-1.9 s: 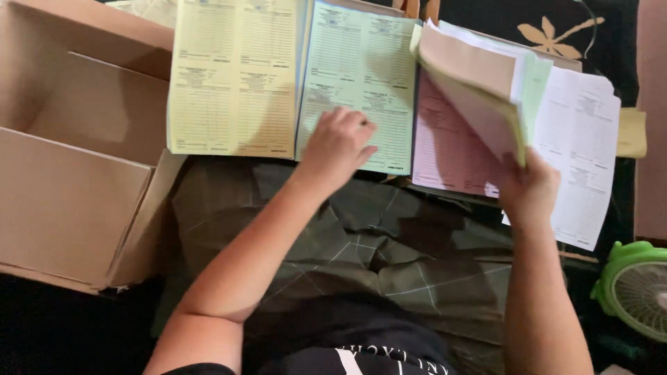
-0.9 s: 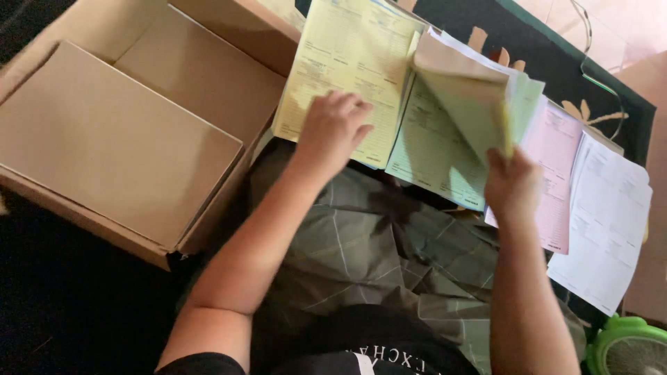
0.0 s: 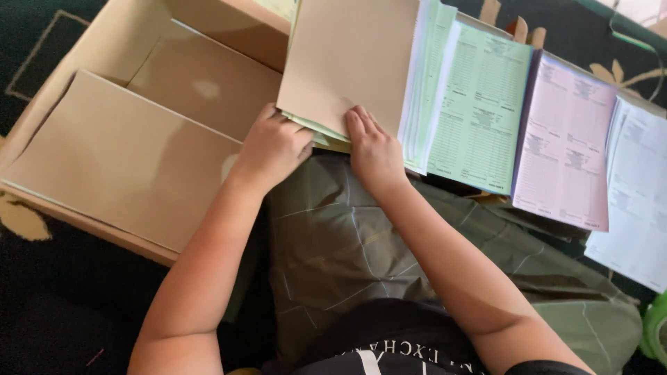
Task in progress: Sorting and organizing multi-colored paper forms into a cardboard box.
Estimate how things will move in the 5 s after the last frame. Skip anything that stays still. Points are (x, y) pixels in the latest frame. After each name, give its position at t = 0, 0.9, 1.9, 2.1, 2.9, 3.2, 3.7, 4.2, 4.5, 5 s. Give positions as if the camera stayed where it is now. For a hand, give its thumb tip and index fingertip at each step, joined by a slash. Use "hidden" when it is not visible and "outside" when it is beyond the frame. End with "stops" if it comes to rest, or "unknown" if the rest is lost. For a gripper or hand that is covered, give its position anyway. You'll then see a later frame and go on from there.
bundle of colored forms with brown cover: (363, 68) hidden outside outside outside (596, 141) (595, 142) (513, 76) (482, 99) (477, 103)
left hand: (312, 140)/(308, 138) (614, 262)/(625, 250) (596, 249)/(589, 250) (600, 259)/(597, 251) (525, 220)/(532, 191) (510, 215)/(517, 198) (540, 195)/(539, 194) (426, 178)/(428, 164) (419, 175)/(415, 169) (421, 169)/(404, 165)

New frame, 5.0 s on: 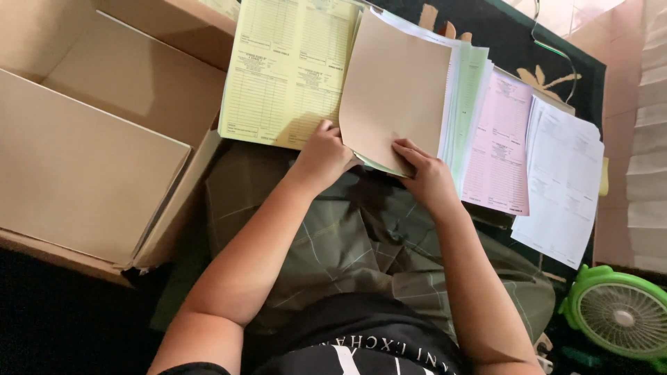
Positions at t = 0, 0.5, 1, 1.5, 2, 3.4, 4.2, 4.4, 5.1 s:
bundle of colored forms with brown cover: (409, 96) (411, 91) (361, 13) (289, 59) (289, 64) (292, 65) (299, 66) (298, 69) (498, 160)
left hand: (362, 161)/(346, 157) (369, 149)/(365, 151) (262, 152)/(266, 116) (255, 148)/(250, 131) (232, 133)/(225, 139) (258, 133)/(247, 118) (253, 137)/(245, 128) (257, 128)/(253, 134) (526, 253)/(549, 233)
right hand: (398, 180)/(392, 146) (393, 173)/(392, 144) (407, 79)/(386, 46) (299, 140)/(285, 117) (291, 150)/(286, 119) (280, 139)/(286, 119) (289, 135)/(286, 117) (289, 146)/(287, 117) unknown

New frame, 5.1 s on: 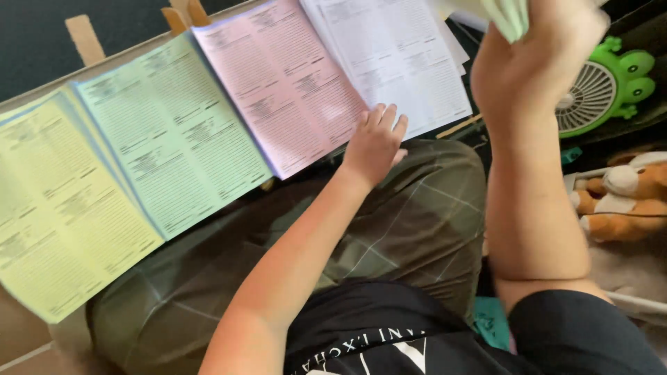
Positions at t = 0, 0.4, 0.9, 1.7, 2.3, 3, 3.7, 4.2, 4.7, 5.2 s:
bundle of colored forms with brown cover: (284, 111) (405, 59) (419, 11) (283, 81) (283, 81) (173, 77) (143, 140) (145, 140) (131, 109) (13, 219)
left hand: (399, 152)/(397, 120) (384, 129)/(396, 125) (310, 167)/(295, 144) (292, 170)/(283, 178) (295, 174)/(279, 180) (209, 228)/(180, 204) (180, 220)/(177, 234) (194, 227)/(177, 234) (95, 268)/(72, 259) (94, 297)/(76, 289)

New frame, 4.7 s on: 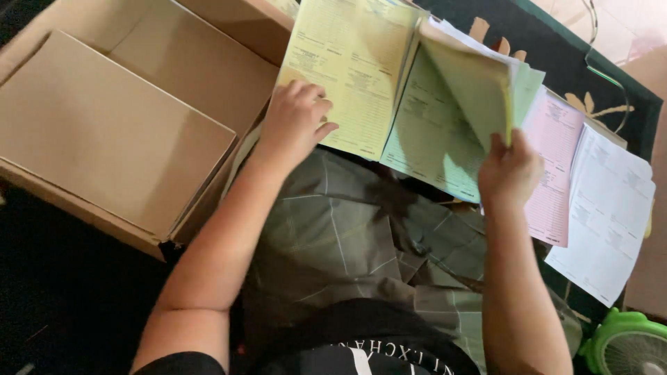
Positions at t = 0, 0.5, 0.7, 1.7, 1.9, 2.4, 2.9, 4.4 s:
bundle of colored forms with brown cover: (482, 81) (344, 54) (345, 60) (604, 213) (649, 240) (649, 241) (609, 169) (515, 106)
left hand: (338, 130)/(335, 110) (298, 140)/(297, 124) (297, 126)/(290, 126) (570, 276)/(576, 261) (550, 265)/(584, 255) (605, 270)/(598, 272) (483, 223)/(488, 209) (399, 177)/(407, 161)
right hand: (493, 139)/(496, 149) (347, 117)/(341, 111) (342, 128)/(336, 118) unknown

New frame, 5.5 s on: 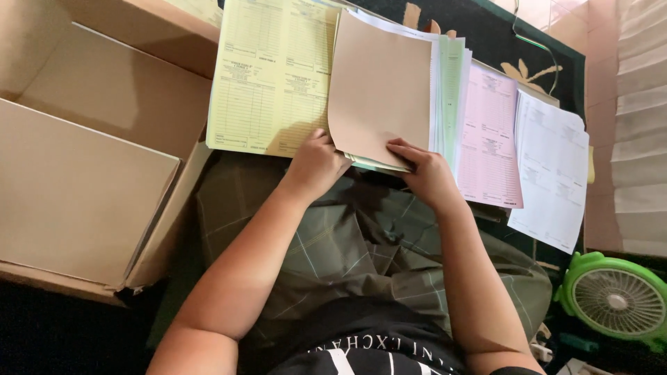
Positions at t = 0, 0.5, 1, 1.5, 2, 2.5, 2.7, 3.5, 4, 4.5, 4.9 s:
bundle of colored forms with brown cover: (394, 89) (394, 92) (395, 94) (395, 94) (397, 89) (397, 93) (397, 94) (397, 92) (395, 87) (327, 20) (289, 61)
left hand: (355, 157)/(344, 164) (352, 164)/(339, 165) (352, 162)/(339, 164) (353, 157)/(341, 164) (358, 151)/(350, 162) (359, 148)/(353, 159) (360, 147)/(353, 156) (366, 166)/(363, 146) (362, 143)/(361, 145) (242, 151)/(247, 128) (245, 148)/(242, 143)
right hand: (403, 176)/(387, 148) (402, 179)/(386, 148) (401, 182)/(388, 148) (404, 178)/(387, 147) (395, 163)/(387, 145) (397, 171)/(389, 147) (398, 172)/(389, 147) (400, 173)/(389, 145) (395, 167)/(391, 144) (373, 78)/(349, 51) (301, 124)/(292, 117)

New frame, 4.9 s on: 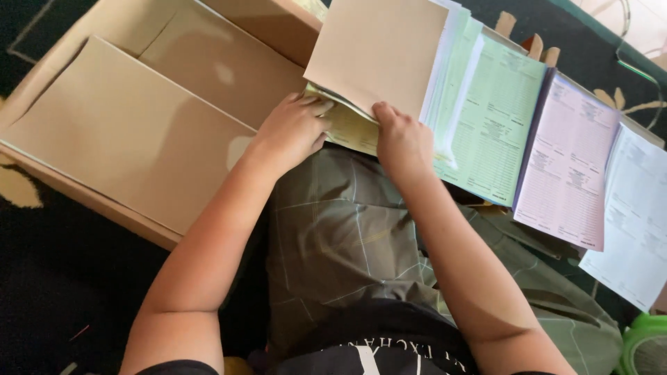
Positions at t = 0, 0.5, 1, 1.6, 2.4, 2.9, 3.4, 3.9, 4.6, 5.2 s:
bundle of colored forms with brown cover: (388, 60) (438, 40) outside outside (607, 170) (598, 167) (608, 173) (603, 169) (611, 177) (596, 177)
left hand: (325, 139)/(323, 133) (412, 133)/(416, 128) (608, 284)/(623, 269) (647, 278)/(639, 279) (515, 223)/(517, 219) (516, 216)/(517, 215) (555, 213)/(548, 219) (558, 212)/(552, 215) (570, 222)/(572, 215) (557, 242)/(556, 229)
right hand: (385, 124)/(377, 116) (463, 77)/(452, 82) outside (634, 294)/(645, 274) (574, 227)/(574, 211) (567, 234)/(566, 214) (569, 237)/(571, 213) (581, 231)/(582, 214) (580, 244)/(578, 216) (574, 243)/(575, 215)

